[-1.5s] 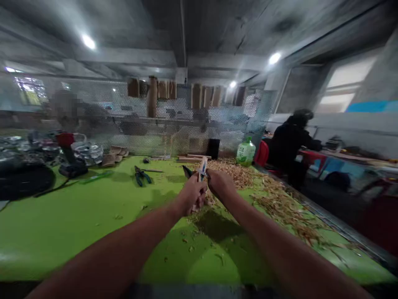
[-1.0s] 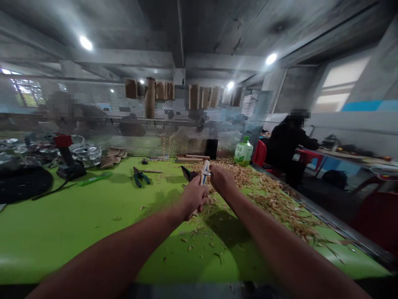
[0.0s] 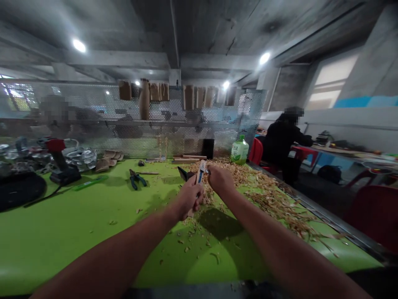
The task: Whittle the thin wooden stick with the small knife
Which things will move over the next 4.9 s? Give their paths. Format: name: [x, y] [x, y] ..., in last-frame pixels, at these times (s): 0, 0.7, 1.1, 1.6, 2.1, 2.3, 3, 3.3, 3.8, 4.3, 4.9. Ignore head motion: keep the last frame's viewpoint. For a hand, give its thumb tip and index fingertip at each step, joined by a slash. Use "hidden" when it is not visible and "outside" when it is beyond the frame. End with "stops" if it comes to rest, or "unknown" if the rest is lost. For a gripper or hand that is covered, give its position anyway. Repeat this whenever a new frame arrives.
thin wooden stick with blue mark: [201, 176] [228, 196] [200, 175] [196, 174] [198, 175] [201, 180] [198, 176] [205, 182] [196, 170] [198, 170] [202, 173]
small knife with orange-tipped handle: [210, 173] [216, 170] [219, 169] [203, 177] [206, 176] [212, 171] [223, 172] [217, 174] [210, 172] [204, 177] [210, 173]
left hand: [206, 186]/[205, 185] [227, 206]/[226, 201] [204, 183]/[204, 183] [203, 185]/[199, 182] [204, 188]/[201, 185] [207, 191]/[205, 189] [203, 182]/[203, 184] [211, 192]/[207, 193] [202, 185]/[198, 183] [203, 182]/[201, 183] [206, 186]/[206, 184]
right hand: [211, 172]/[208, 172] [234, 168]/[232, 169] [216, 168]/[212, 164] [202, 177]/[201, 178] [206, 175]/[204, 175] [212, 170]/[210, 172] [215, 160]/[213, 167] [208, 164]/[211, 171] [206, 173]/[204, 173] [204, 176]/[203, 177] [209, 172]/[207, 171]

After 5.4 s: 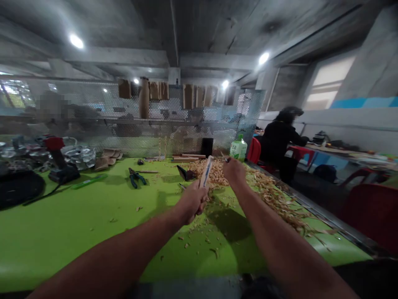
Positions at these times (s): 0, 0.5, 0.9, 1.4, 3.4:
thin wooden stick with blue mark: [205, 176] [199, 169] [202, 171] [232, 185] [206, 172]
small knife with orange-tipped handle: [228, 162] [205, 175] [209, 172] hidden hidden
left hand: [213, 190]/[212, 189] [204, 183]/[201, 184] [206, 187]/[207, 185] [228, 204]/[227, 205] [210, 188]/[209, 190]
right hand: [230, 162]/[227, 161] [205, 174]/[203, 175] [209, 171]/[208, 172] [238, 164]/[238, 166] unknown

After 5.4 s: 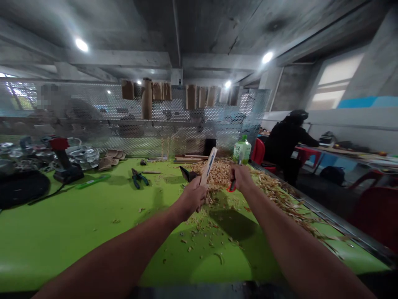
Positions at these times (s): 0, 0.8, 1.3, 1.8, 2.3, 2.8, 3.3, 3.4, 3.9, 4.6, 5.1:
thin wooden stick with blue mark: [208, 169] [201, 168] [206, 175] [203, 167] [211, 176] [198, 168] [201, 169] [205, 173] [206, 169] [198, 164] [200, 166]
small knife with orange-tipped handle: [235, 174] [209, 175] [214, 170] [229, 174] [222, 174] [202, 181] [204, 179] [212, 170] [219, 177] [204, 180] [205, 178]
left hand: [210, 189]/[210, 187] [206, 186]/[204, 182] [212, 193]/[210, 190] [204, 178]/[207, 178] [212, 193]/[214, 187] [202, 182]/[201, 182] [204, 185]/[202, 183] [209, 190]/[207, 187] [207, 188]/[207, 185] [203, 186]/[200, 179] [205, 185]/[201, 181]
right hand: [228, 159]/[223, 164] [207, 176]/[205, 176] [215, 170]/[212, 171] [220, 160]/[217, 164] [217, 161]/[219, 169] [204, 181]/[201, 182] [205, 177]/[203, 178] [214, 172]/[211, 173] [212, 164]/[211, 171] [205, 181]/[202, 180] [206, 177]/[204, 178]

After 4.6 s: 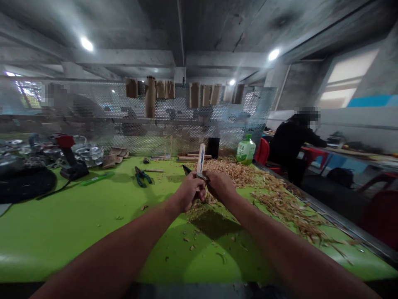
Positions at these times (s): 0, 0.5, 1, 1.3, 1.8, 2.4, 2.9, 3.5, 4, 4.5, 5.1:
thin wooden stick with blue mark: [201, 163] [203, 164] [216, 170] [215, 180] [201, 169] [204, 171] [221, 181] [202, 173] [205, 175] stops
small knife with orange-tipped handle: [206, 179] [208, 177] [240, 173] [227, 173] [217, 172] [211, 175] [240, 166] [213, 173] [213, 174] [233, 166] [214, 173]
left hand: [205, 185]/[203, 178] [207, 184]/[204, 180] [220, 194]/[219, 189] [216, 196]/[215, 193] [207, 181]/[204, 177] [210, 184]/[206, 182] [223, 195]/[223, 190] [207, 178]/[208, 171] [209, 178]/[210, 173] [212, 183]/[214, 172] [211, 183]/[214, 176]
right hand: [208, 179]/[204, 179] [209, 176]/[207, 177] [232, 159]/[229, 164] [220, 160]/[218, 166] [212, 170]/[210, 172] [213, 173]/[211, 175] [238, 167]/[236, 168] [211, 173]/[208, 172] [214, 171]/[211, 170] [227, 165]/[225, 164] [215, 171]/[213, 169]

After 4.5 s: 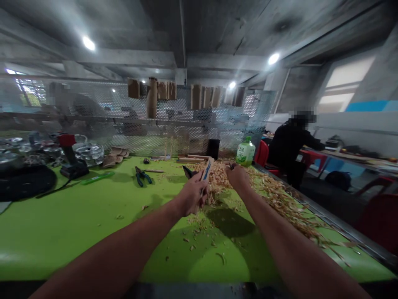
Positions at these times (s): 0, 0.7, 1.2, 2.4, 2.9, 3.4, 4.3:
thin wooden stick with blue mark: [206, 174] [206, 175] [220, 182] [221, 182] [199, 173] [200, 172] [205, 176]
small knife with orange-tipped handle: [233, 168] [214, 174] hidden [241, 168] [233, 173] [209, 174] [232, 168]
left hand: [211, 184]/[213, 173] [211, 184]/[213, 177] [223, 196]/[224, 183] [224, 196]/[225, 187] [199, 174]/[202, 176] [205, 177]/[204, 176] [213, 186]/[210, 184]
right hand: [226, 166]/[225, 165] [214, 172]/[212, 171] unknown

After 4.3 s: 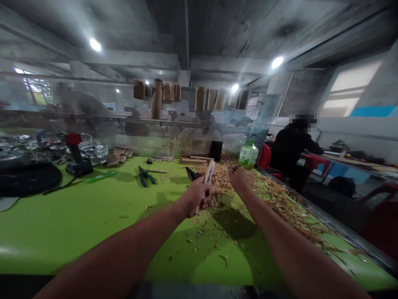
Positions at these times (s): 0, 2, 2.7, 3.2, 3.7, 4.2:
thin wooden stick with blue mark: [208, 177] [208, 172] [203, 170] [206, 173] [229, 184] [195, 163]
small knife with orange-tipped handle: [234, 170] [235, 177] [212, 177] [213, 177] [217, 179] [223, 181]
left hand: [216, 188]/[213, 185] [213, 188]/[213, 186] [208, 184]/[206, 180] [212, 188]/[210, 183] [231, 199]/[231, 197] [206, 174]/[199, 174]
right hand: [228, 168]/[228, 172] [225, 165]/[222, 169] [212, 178]/[209, 178] [213, 176]/[212, 179] unknown

